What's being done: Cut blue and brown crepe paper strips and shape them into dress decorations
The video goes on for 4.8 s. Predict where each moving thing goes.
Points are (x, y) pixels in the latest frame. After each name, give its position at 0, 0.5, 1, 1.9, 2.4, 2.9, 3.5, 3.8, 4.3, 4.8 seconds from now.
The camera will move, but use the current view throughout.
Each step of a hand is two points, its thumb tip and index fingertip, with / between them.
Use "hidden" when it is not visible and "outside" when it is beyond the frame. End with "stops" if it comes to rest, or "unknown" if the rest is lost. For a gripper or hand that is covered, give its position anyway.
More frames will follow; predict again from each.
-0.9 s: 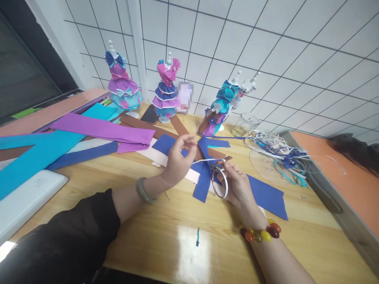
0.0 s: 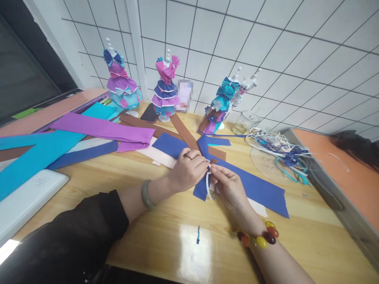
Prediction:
small folded brown crepe paper piece: (213, 165) (212, 166) (212, 166) (213, 165) (214, 166) (214, 166) (211, 164) (213, 165) (216, 171) (218, 174)
left hand: (207, 169)/(207, 168) (205, 168)/(204, 168) (205, 169)/(205, 169) (206, 168)/(208, 169) (210, 169)/(211, 169) (210, 168)/(210, 169) (208, 163)/(207, 166) (209, 165)/(208, 167) (211, 171)/(213, 172) (212, 180)/(213, 182)

